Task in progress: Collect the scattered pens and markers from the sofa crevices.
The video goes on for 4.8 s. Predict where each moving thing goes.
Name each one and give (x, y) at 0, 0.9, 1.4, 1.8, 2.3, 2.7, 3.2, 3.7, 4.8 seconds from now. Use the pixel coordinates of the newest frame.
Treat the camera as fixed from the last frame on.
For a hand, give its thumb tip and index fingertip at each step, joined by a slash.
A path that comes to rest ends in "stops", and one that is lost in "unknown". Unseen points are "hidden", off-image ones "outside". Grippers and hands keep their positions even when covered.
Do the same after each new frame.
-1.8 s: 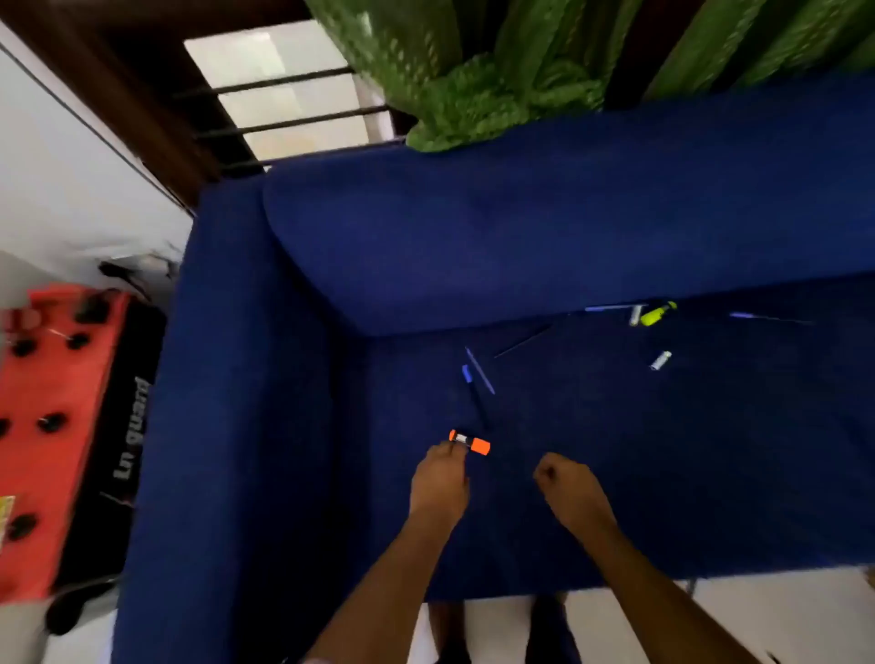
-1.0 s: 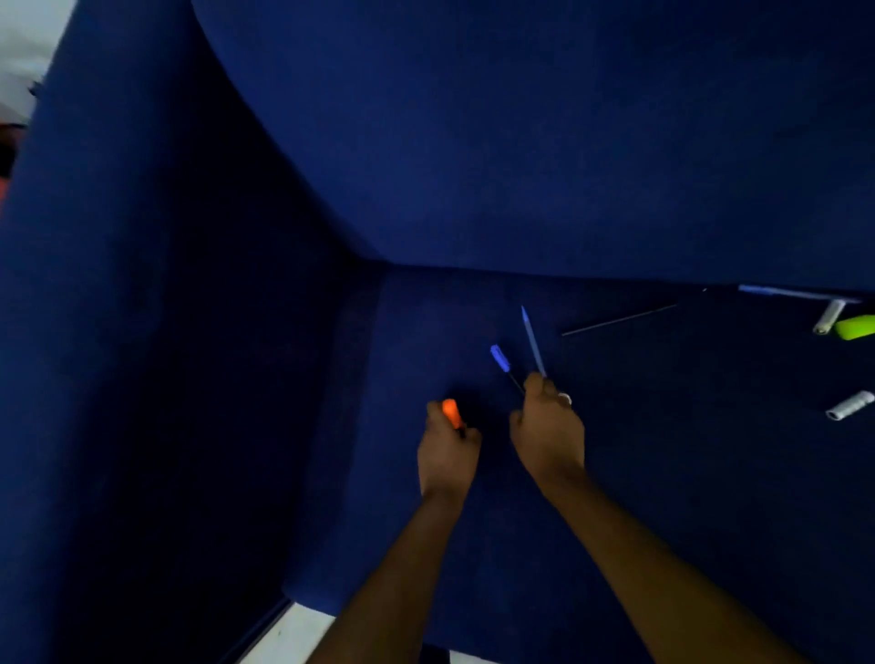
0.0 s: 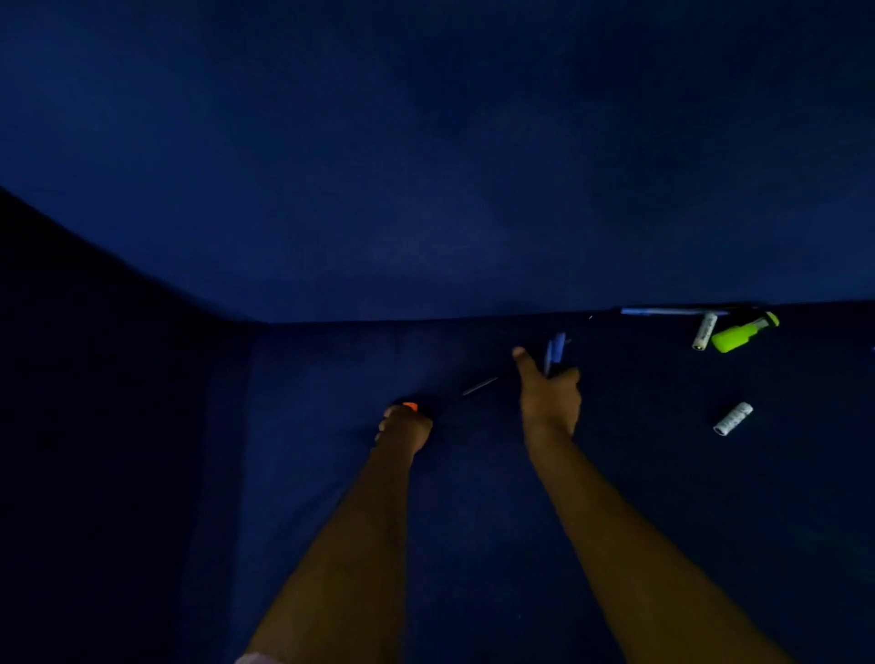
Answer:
orange highlighter: (409, 413) (404, 416) (621, 404) (658, 342) (725, 334) (639, 361) (608, 349) (613, 396) outside
yellow-green highlighter: (744, 331) (744, 331) (744, 331) (739, 332) (777, 410) (699, 344) (669, 362) (711, 398) outside
black pen with blue cap: (554, 364) (786, 396) (731, 372) (854, 324) outside (733, 309) (698, 332) (771, 341) outside
slim blue pen: (547, 360) (623, 364) (672, 367) (730, 369) (799, 371) hidden hidden hidden hidden
slim black pen: (509, 374) (761, 391) (709, 368) hidden hidden hidden hidden hidden hidden
blue pen with blue cap: (674, 311) (674, 311) (674, 311) (674, 311) (674, 311) (675, 314) (677, 329) (694, 378) outside
white battery: (733, 419) (653, 414) (613, 411) hidden hidden hidden hidden (606, 409) hidden
white battery: (704, 331) (704, 331) (704, 331) (704, 331) (671, 354) (645, 371) (626, 341) (639, 373) hidden
left hand: (429, 423)/(389, 419) (419, 422)/(392, 418) (660, 371)/(658, 398) (666, 358)/(663, 346) (701, 366)/(705, 343) (649, 365)/(639, 338) (643, 355)/(632, 360) (649, 390)/(654, 374) outside
right hand: (522, 351)/(547, 369) (718, 396)/(750, 405) (644, 399)/(668, 394) (761, 316)/(783, 333) (793, 379)/(789, 387) (719, 335)/(708, 305) (689, 350)/(687, 333) (686, 360)/(681, 365) outside

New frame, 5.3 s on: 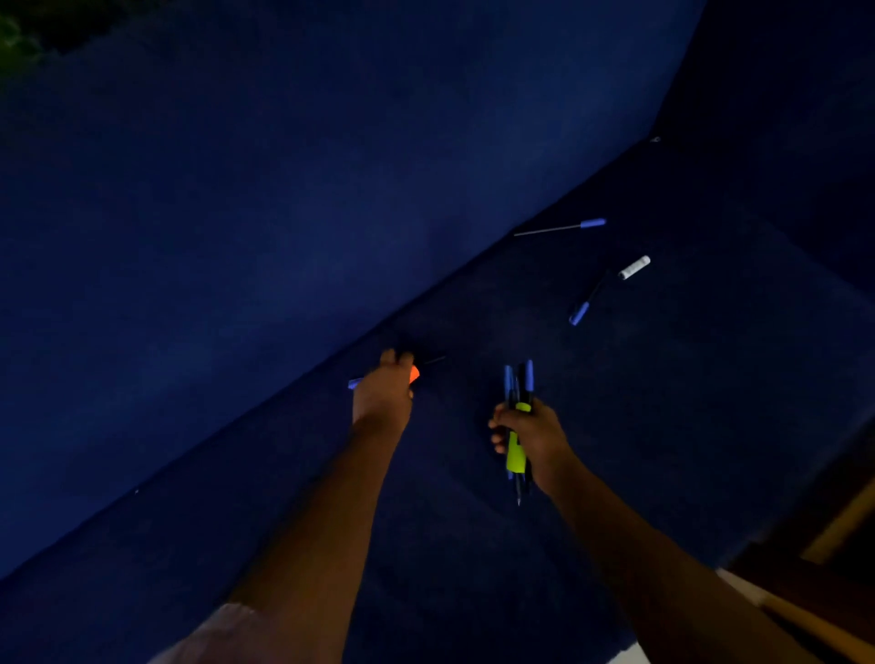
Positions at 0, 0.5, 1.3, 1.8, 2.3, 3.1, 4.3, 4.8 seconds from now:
orange highlighter: (410, 376) (512, 291) (518, 302) (518, 302) (532, 335) (559, 229) (684, 146) (678, 152)
yellow-green highlighter: (518, 438) (591, 289) (556, 239) (612, 296) (600, 356) (660, 259) (741, 242) (741, 241)
black pen with blue cap: (529, 394) (599, 273) (543, 234) (606, 280) (607, 320) (673, 228) (720, 242) (719, 241)
blue pen with blue cap: (509, 408) (525, 332) (546, 230) hidden hidden hidden hidden hidden
black pen with blue cap: (396, 372) (513, 315) hidden hidden hidden (560, 260) hidden hidden
black pen with blue cap: (561, 229) (561, 229) (590, 243) (578, 300) (564, 369) hidden hidden hidden
black pen with blue cap: (592, 297) hidden hidden hidden (580, 394) (625, 310) hidden hidden
white battery: (634, 267) (634, 267) (634, 267) (610, 308) (579, 359) (638, 263) hidden hidden
left hand: (401, 384)/(404, 354) (518, 309)/(507, 304) (519, 315)/(511, 301) (518, 317)/(508, 305) (554, 334)/(563, 323) (591, 234)/(574, 224) (672, 147)/(665, 147) unknown
right hand: (496, 420)/(500, 413) (573, 284)/(617, 276) (564, 235)/(560, 223) (614, 298)/(627, 279) (558, 337)/(568, 331) (616, 256)/(633, 240) (730, 250)/(729, 245) (730, 248)/(723, 242)

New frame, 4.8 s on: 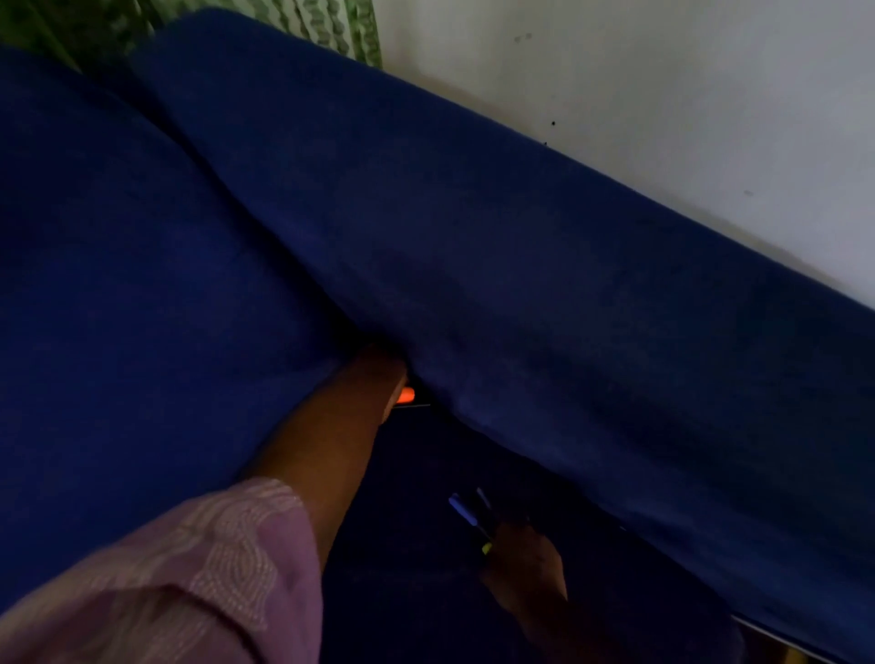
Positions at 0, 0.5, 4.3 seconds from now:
orange highlighter: (402, 398) (403, 397) (352, 604)
yellow-green highlighter: (487, 549) (484, 544) outside
black pen with blue cap: (476, 523) (474, 520) (412, 575)
right hand: (483, 547)/(486, 511) (487, 537)/(488, 512) (453, 523)/(447, 515)

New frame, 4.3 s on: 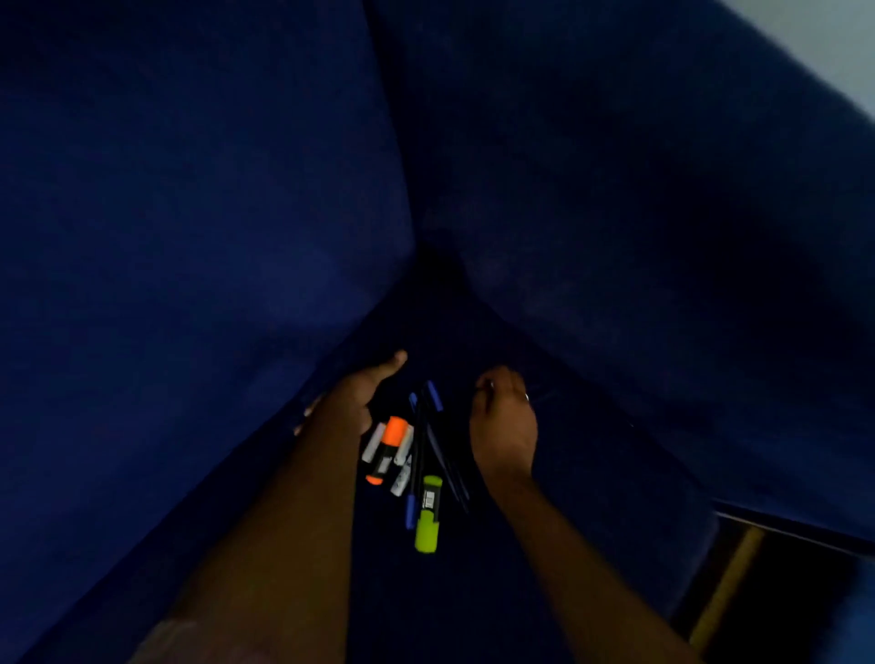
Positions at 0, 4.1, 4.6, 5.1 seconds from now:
left hand: (413, 343)/(402, 372) (532, 366)/(530, 350) (526, 364)/(524, 353) (527, 349)/(529, 350)

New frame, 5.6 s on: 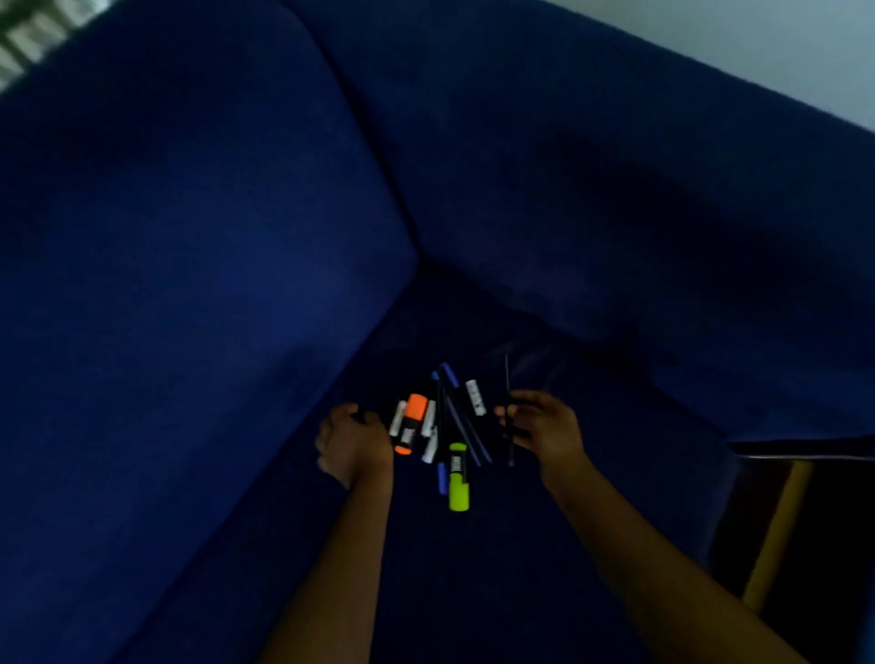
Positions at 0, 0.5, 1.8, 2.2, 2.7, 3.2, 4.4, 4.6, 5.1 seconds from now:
orange highlighter: (410, 423) (410, 423) (463, 428) (508, 443) (504, 441) (475, 441) outside outside outside
yellow-green highlighter: (458, 476) (458, 476) (464, 498) (457, 503) (423, 413) (439, 420) outside outside outside
black pen with blue cap: (462, 403) (462, 403) (454, 390) (502, 404) hidden hidden outside outside outside
white battery: (398, 418) (398, 418) (435, 418) (442, 432) (443, 433) hidden hidden hidden hidden
slim dark pen: (509, 409) (491, 449) (489, 455) (531, 475) hidden hidden hidden hidden hidden
left hand: (361, 418)/(354, 409) (437, 424)/(387, 420) (473, 522)/(429, 492) (453, 523)/(437, 491) (422, 433)/(415, 416) (441, 436)/(421, 420) outside outside outside
right hand: (510, 415)/(505, 402) (440, 414)/(493, 397) (447, 444)/(456, 444) (485, 448)/(497, 446) (505, 449)/(511, 430) (476, 448)/(488, 423) outside outside outside

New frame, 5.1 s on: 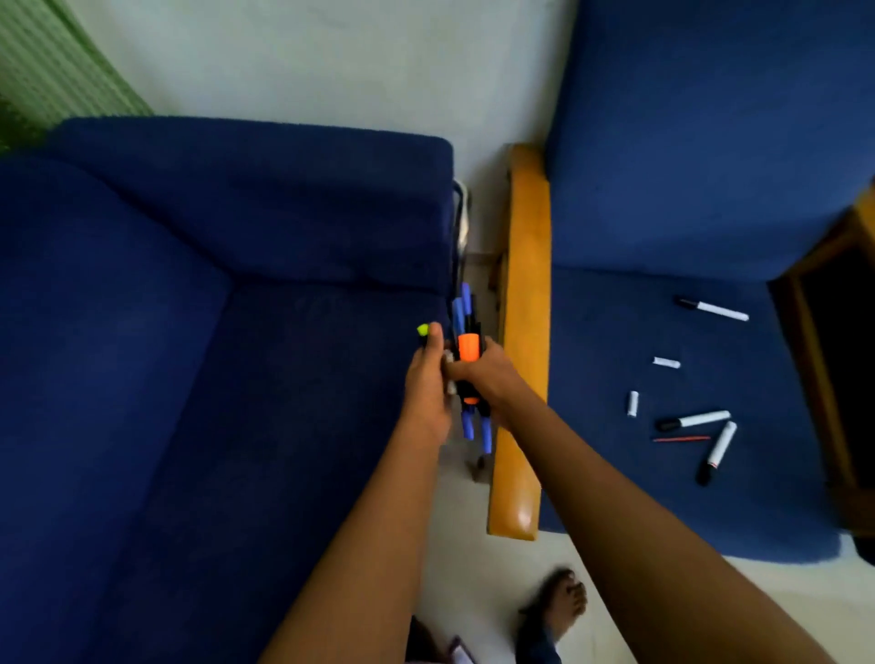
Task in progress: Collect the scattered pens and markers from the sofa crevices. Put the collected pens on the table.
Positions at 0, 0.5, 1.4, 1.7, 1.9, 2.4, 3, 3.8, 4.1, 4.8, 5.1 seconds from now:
orange highlighter: (469, 367) (741, 408) (809, 492) (777, 477) (765, 454) (737, 404) (748, 395) (734, 399) (739, 399) (861, 623) outside
yellow-green highlighter: (425, 337) (712, 385) (786, 476) (757, 462) (745, 440) (718, 392) (730, 384) (717, 395) (721, 394) (833, 608) outside
black pen with blue cap: (469, 326) (764, 370) (834, 471) (800, 458) (784, 433) (750, 381) (762, 373) (743, 378) (749, 379) outside outside
white marker with black cap: (693, 420) (693, 420) (671, 426) (680, 442) (680, 424) (606, 406) (656, 375) (693, 317) (666, 333) (715, 541) outside
white marker with black cap: (716, 452) (716, 452) (716, 452) (701, 444) (706, 424) (634, 399) (680, 368) (718, 315) (695, 328) hidden hidden
white marker with black cap: (712, 308) (712, 308) (712, 308) (712, 308) (712, 308) (712, 308) (712, 308) (714, 308) (696, 328) (788, 578) outside
red pencil: (682, 440) (682, 440) (682, 440) (665, 435) hidden hidden hidden hidden (682, 362) (824, 654) outside
left hand: (434, 327)/(459, 337) (711, 374)/(731, 389) (734, 468)/(706, 409) (688, 459)/(693, 431) (693, 440)/(696, 418) (649, 409)/(629, 403) (673, 366)/(669, 355) (708, 316)/(706, 303) (698, 337)/(685, 331) (796, 591)/(803, 593) outside
right hand: (436, 372)/(444, 352) (705, 392)/(715, 379) (781, 469)/(802, 477) (754, 458)/(768, 464) (741, 437)/(757, 440) (716, 389)/(729, 387) (729, 381)/(744, 381) (716, 392)/(727, 395) (718, 393)/(730, 394) (832, 611)/(845, 597) outside

